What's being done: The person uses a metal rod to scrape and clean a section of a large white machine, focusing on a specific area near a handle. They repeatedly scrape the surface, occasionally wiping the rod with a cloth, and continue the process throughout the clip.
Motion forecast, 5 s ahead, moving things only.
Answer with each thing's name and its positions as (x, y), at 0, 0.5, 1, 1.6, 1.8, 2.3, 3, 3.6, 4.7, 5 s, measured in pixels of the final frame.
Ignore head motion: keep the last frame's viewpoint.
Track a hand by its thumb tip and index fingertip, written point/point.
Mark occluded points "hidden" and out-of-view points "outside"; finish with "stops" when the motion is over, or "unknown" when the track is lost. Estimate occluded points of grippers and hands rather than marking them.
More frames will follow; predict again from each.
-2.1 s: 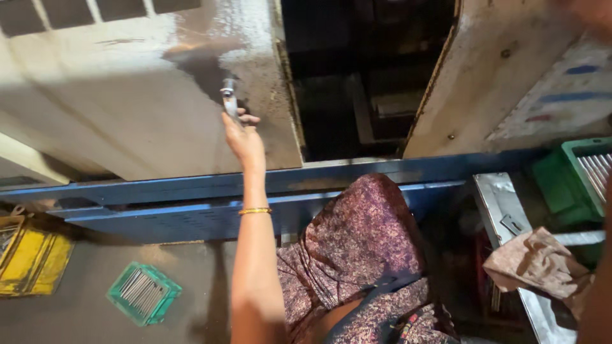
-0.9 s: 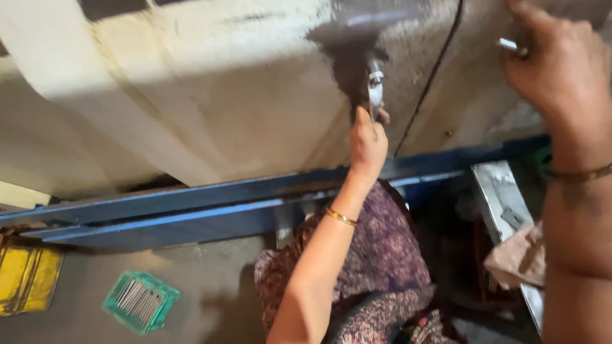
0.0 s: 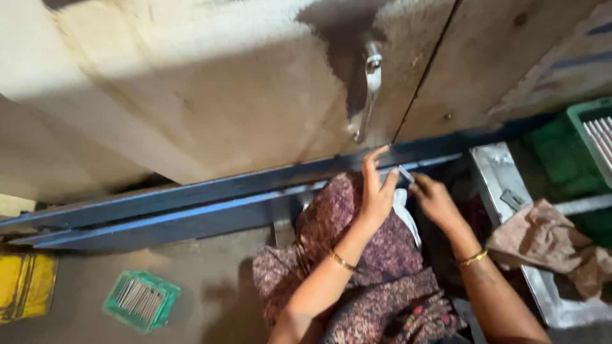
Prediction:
shiny metal rod: (407, 176) (425, 182) (466, 184) (508, 186) (509, 191) (469, 166) (425, 180) (418, 182) (424, 176) (418, 173)
small flat slotted metal gauge: (513, 200) (513, 200) (513, 200) (503, 202) (500, 203) (458, 175) (406, 179) (411, 177) (407, 178) (407, 179)
left hand: (396, 169)/(384, 147) (435, 191)/(420, 174) (428, 180)/(421, 179) (425, 178)/(431, 167) (431, 179)/(437, 170) (431, 172)/(433, 165) (403, 157)/(407, 170) stops
right hand: (408, 185)/(407, 172) (413, 184)/(411, 175) (417, 185)/(411, 175) (486, 187)/(508, 186) (489, 195)/(514, 194) (449, 183)/(464, 175) (432, 188)/(428, 179) (424, 188)/(422, 185) (427, 184)/(427, 174) (420, 180)/(425, 170)

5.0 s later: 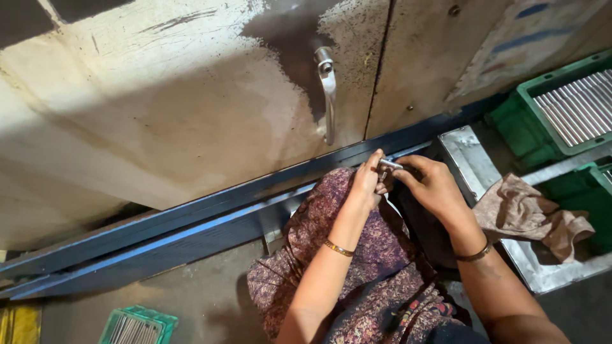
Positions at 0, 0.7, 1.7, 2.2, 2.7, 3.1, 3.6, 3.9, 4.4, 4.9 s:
shiny metal rod: (393, 165) (390, 171) (423, 155) (469, 151) (502, 155) (599, 103) outside hidden hidden hidden
small flat slotted metal gauge: (384, 172) (387, 169) (391, 169) (451, 164) (488, 176) stops
left hand: (378, 150)/(383, 167) (381, 150)/(386, 164) (384, 148)/(394, 166) (413, 166)/(415, 164) (420, 176)/(424, 175) (417, 178)/(422, 176) (414, 177)/(419, 176) (417, 177)/(422, 176) (416, 177)/(422, 176) (406, 181)/(414, 179)
right hand: (396, 172)/(399, 161) (396, 177)/(396, 167) (414, 173)/(417, 166) (449, 156)/(458, 150) (497, 160)/(501, 152) (585, 100)/(586, 92) outside outside (560, 114)/(579, 86) (480, 207)/(510, 194)

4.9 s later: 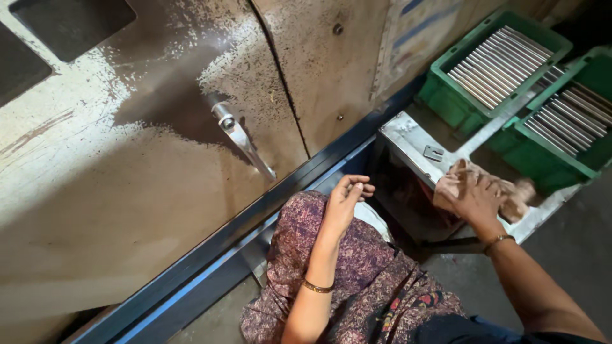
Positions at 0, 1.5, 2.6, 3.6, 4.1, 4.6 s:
stained beige cloth: (478, 191) (372, 178) (370, 181) (378, 177) (385, 172) (367, 184)
left hand: (360, 184)/(367, 179) (354, 153)/(365, 141) (348, 147)/(362, 138) (347, 153)/(364, 150) (351, 150)/(370, 147) (340, 153)/(362, 148)
right hand: (435, 184)/(457, 163) (557, 154)/(548, 153) (566, 148)/(548, 144) (560, 121)/(560, 95) (550, 110)/(548, 94) unknown

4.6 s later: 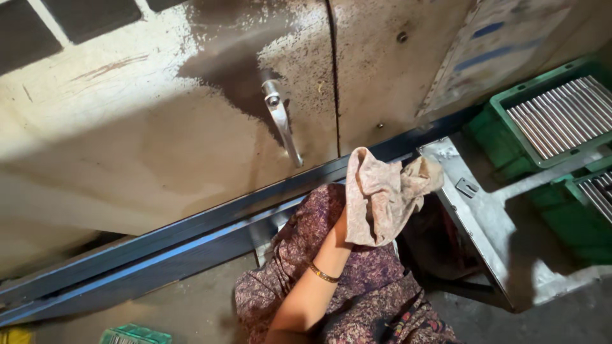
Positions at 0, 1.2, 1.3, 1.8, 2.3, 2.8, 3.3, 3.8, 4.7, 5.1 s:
stained beige cloth: (384, 196) (209, 334) (199, 331) (184, 327) (274, 302) (333, 313) outside (379, 260) (440, 312) (440, 312)
shiny metal rod: hidden (376, 184) (359, 205) (339, 206) (357, 203) (402, 210) hidden hidden hidden hidden
left hand: (369, 160)/(391, 162) (347, 204)/(367, 193) (345, 199)/(365, 191) (336, 197)/(359, 208) (374, 213)/(382, 221) (410, 241)/(404, 248) (367, 229)/(375, 238) (386, 236)/(370, 187) (387, 223)/(392, 207) (381, 236)/(380, 203)

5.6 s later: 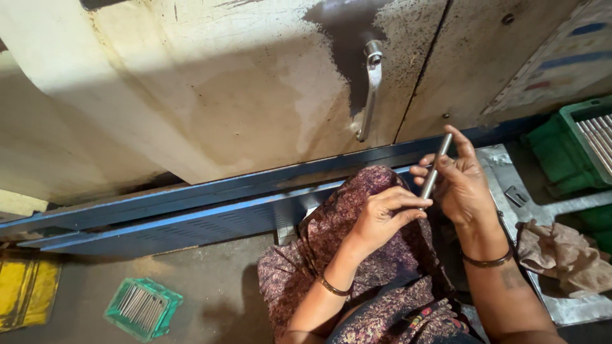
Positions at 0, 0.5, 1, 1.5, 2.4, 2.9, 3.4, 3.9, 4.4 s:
shiny metal rod: (436, 166) (422, 176) (414, 166) (408, 61) (378, 78) stops
left hand: (423, 216)/(428, 200) (414, 214)/(419, 203) (395, 210)/(399, 201) (361, 164)/(359, 167) outside unknown
right hand: (442, 156)/(449, 128) (430, 164)/(425, 139) (400, 170)/(391, 149) (395, 64)/(376, 47) (359, 83)/(355, 75) (354, 83)/(352, 75) stops

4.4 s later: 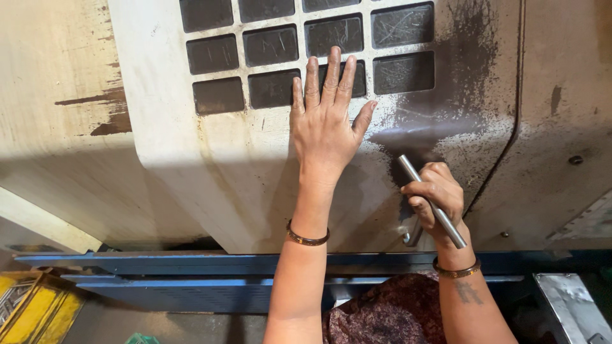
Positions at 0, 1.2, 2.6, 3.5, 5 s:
shiny metal rod: (432, 202) (437, 198) (422, 189) (424, 196) (410, 104)
left hand: (374, 102)/(351, 57) (373, 99)/(352, 55) (361, 110)/(336, 89) stops
right hand: (408, 202)/(406, 188) (419, 194)/(412, 186) (399, 181)/(399, 180) (399, 188)/(400, 184) (380, 104)/(391, 83)

